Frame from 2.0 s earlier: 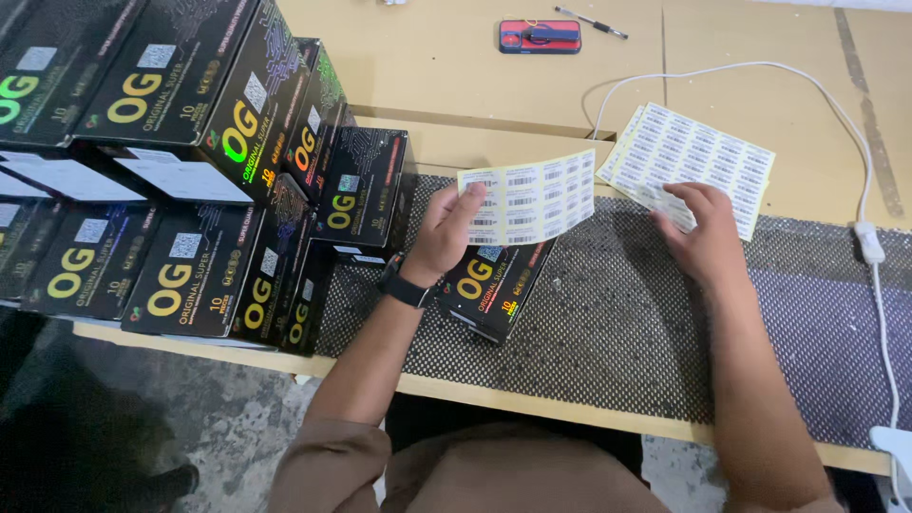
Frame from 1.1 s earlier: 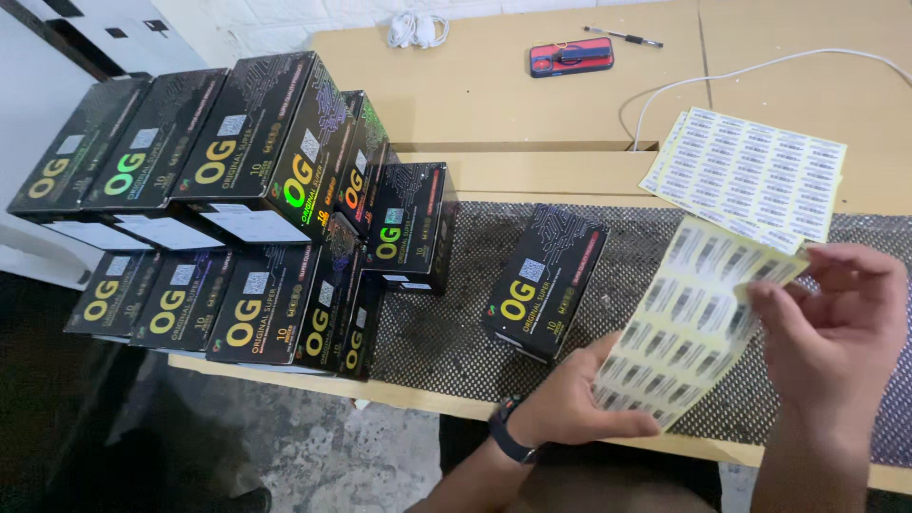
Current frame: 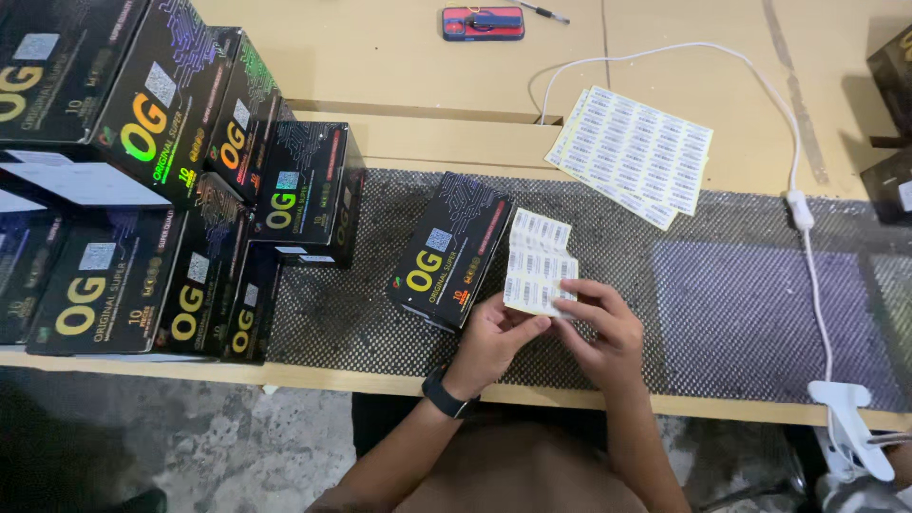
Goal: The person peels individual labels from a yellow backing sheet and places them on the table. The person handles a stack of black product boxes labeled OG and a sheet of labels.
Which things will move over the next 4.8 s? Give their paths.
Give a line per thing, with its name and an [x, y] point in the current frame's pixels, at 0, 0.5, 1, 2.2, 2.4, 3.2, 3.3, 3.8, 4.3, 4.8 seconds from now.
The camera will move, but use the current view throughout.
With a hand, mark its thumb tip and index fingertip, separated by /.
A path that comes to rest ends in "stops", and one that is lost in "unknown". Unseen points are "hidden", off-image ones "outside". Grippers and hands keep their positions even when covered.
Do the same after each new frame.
yellow-backed barcode label strip: [540, 264] [540, 264] [541, 266] [541, 297] [539, 299] [539, 306] [539, 305] [537, 305] [542, 306] [539, 294]
single white barcode label: hidden hidden hidden [633, 363] [648, 392] [649, 416] [649, 413] stops
left hand: [556, 319]/[551, 297] [558, 318]/[558, 307] [556, 323]/[558, 315] [554, 357]/[542, 359] [548, 360]/[540, 357] [541, 364]/[536, 361] [543, 363]/[537, 360] [546, 365]/[538, 361] [551, 371]/[545, 358] [545, 350]/[535, 377]
right hand: [553, 316]/[560, 302] [557, 322]/[558, 309] [555, 328]/[560, 311] [634, 372]/[637, 355] [645, 404]/[646, 379] [639, 426]/[642, 405] [635, 426]/[644, 406] [631, 423]/[636, 413] [612, 429]/[614, 412] [539, 364]/[544, 351]

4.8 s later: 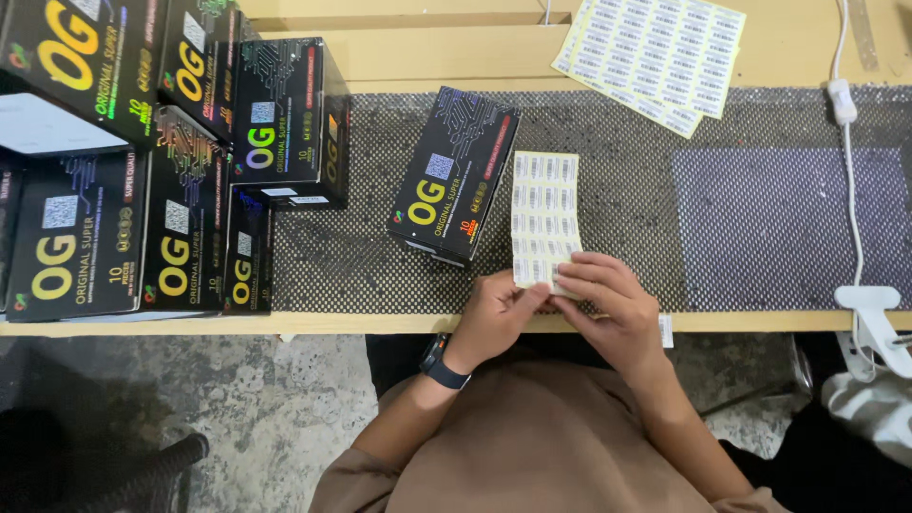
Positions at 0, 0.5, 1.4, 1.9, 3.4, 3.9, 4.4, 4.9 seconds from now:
yellow-backed barcode label strip: [546, 221] [537, 222] [552, 226] [553, 225] [550, 225] [559, 241] [541, 246] [537, 240]
left hand: [555, 280]/[545, 308] [550, 279]/[550, 309] [558, 295]/[564, 315] [561, 292]/[569, 310] [558, 293]/[566, 311] [556, 306]/[555, 316] [559, 300]/[554, 294] [539, 286]/[532, 294]
right hand: [549, 295]/[553, 280] [560, 294]/[561, 284] [652, 335]/[657, 313] [650, 339]/[656, 315] [641, 348]/[649, 331] [597, 300]/[591, 268] [562, 296]/[564, 280] [557, 292]/[560, 281]

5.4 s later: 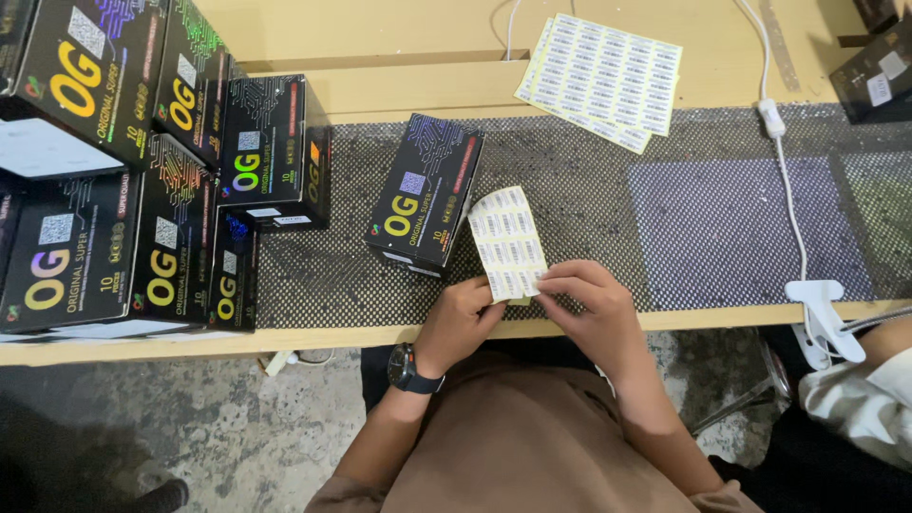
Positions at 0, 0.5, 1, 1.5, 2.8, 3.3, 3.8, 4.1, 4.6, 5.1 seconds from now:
short row of white barcode labels: hidden hidden [580, 289] [608, 328] [604, 332] [603, 334] [597, 339] [597, 342] [608, 331] [604, 333]
right hand: [539, 295]/[538, 289] [537, 296]/[535, 293] [588, 297]/[592, 297] [602, 335]/[616, 300] [600, 338]/[602, 317] [602, 341]/[599, 322] [591, 348]/[598, 323] [590, 351]/[597, 324] [602, 336]/[601, 314] [601, 339]/[593, 315]

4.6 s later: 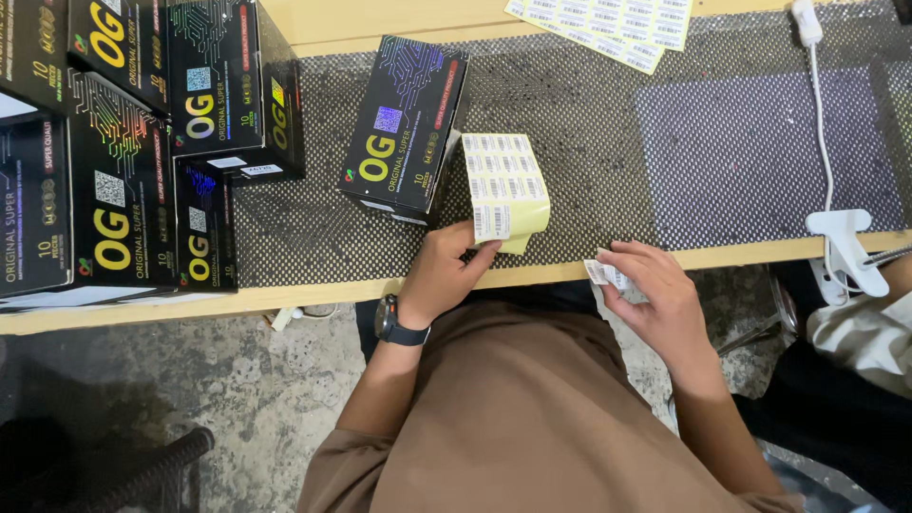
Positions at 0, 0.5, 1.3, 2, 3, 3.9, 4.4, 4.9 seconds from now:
yellow-backed barcode label strip: [507, 191] [507, 191] [505, 191] [504, 192] [503, 194] [494, 225] [485, 238] [488, 234]
left hand: [505, 238]/[505, 236] [506, 240]/[503, 239] [506, 239]/[503, 243] [504, 240]/[494, 249] [497, 246]/[498, 237] [497, 244]/[495, 253] [498, 260]/[489, 268] [498, 260]/[469, 278]
right hand: [602, 280]/[600, 257] [600, 283]/[591, 259] [594, 286]/[581, 281] [593, 296]/[586, 273] [571, 296]/[569, 259] [511, 256]/[514, 203] [514, 257]/[509, 240] [514, 255]/[511, 247]

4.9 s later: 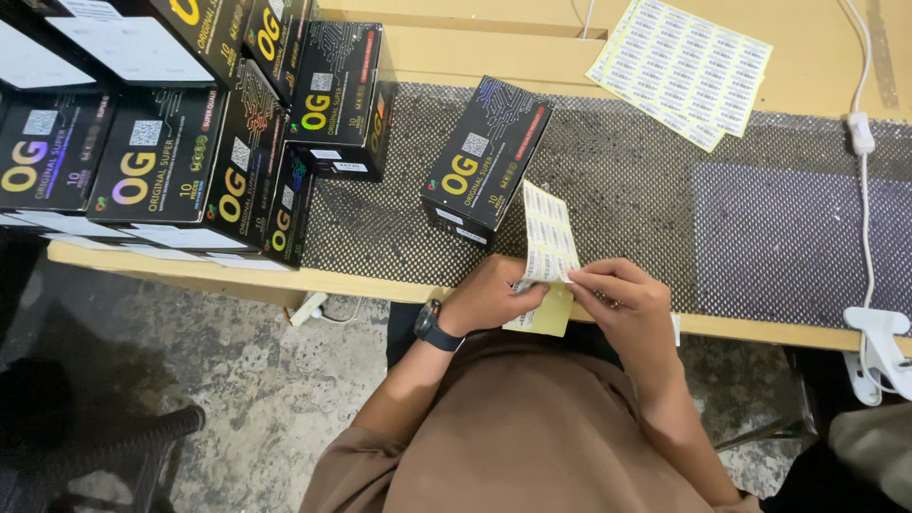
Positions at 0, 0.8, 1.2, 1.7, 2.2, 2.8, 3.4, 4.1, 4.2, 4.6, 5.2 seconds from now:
short row of white barcode labels: hidden [634, 320] [622, 320] [617, 320] [615, 320] [609, 323] [615, 323] [613, 322] [612, 321] [610, 319] [601, 321]
left hand: [553, 285]/[521, 296] [548, 283]/[508, 294] [550, 277]/[517, 296] [554, 279]/[533, 297] [553, 278]/[536, 299] [556, 274]/[532, 293] [554, 278]/[528, 298] [556, 280]/[540, 292] stops
right hand: [567, 284]/[567, 276] [627, 323]/[631, 299] [614, 332]/[624, 302] [609, 329]/[621, 303] [608, 326]/[614, 307] [602, 332]/[612, 310] [606, 329]/[612, 301] [609, 329]/[605, 299] [609, 329]/[603, 303] [615, 339]/[609, 303] [586, 335]/[587, 296]

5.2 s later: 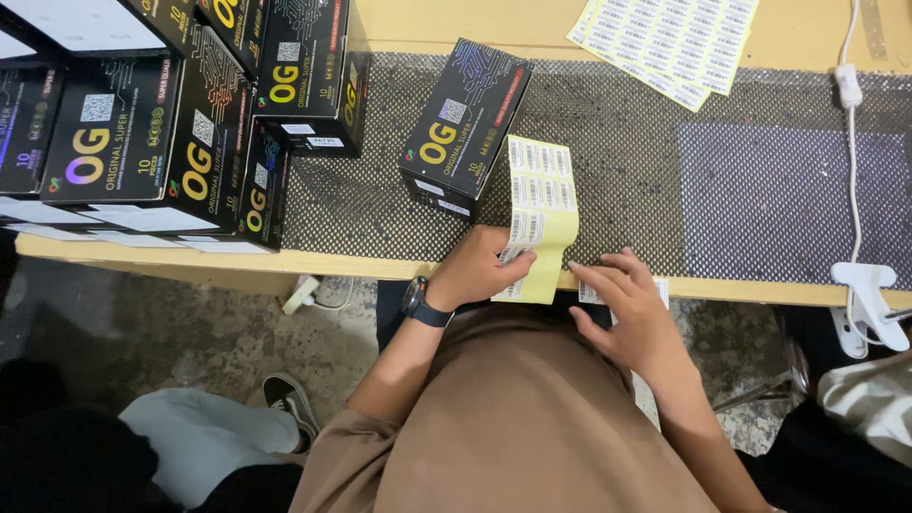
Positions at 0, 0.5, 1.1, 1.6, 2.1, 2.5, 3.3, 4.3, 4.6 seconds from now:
yellow-backed barcode label strip: [542, 219] [547, 224] [531, 256] [527, 260] [541, 256] [525, 245] stops
left hand: [534, 250]/[521, 265] [536, 258]/[538, 247] [533, 257]/[517, 267] [532, 258]/[538, 248] [532, 250]/[510, 276] [536, 241]/[523, 267] [537, 246]/[535, 256] stops
right hand: [574, 306]/[573, 266] [565, 267]/[590, 200] [560, 250]/[551, 224] [559, 250]/[558, 235] [568, 248]/[571, 245] [586, 299]/[589, 257] [576, 291]/[600, 253] [571, 289]/[584, 250] [565, 295]/[567, 253]

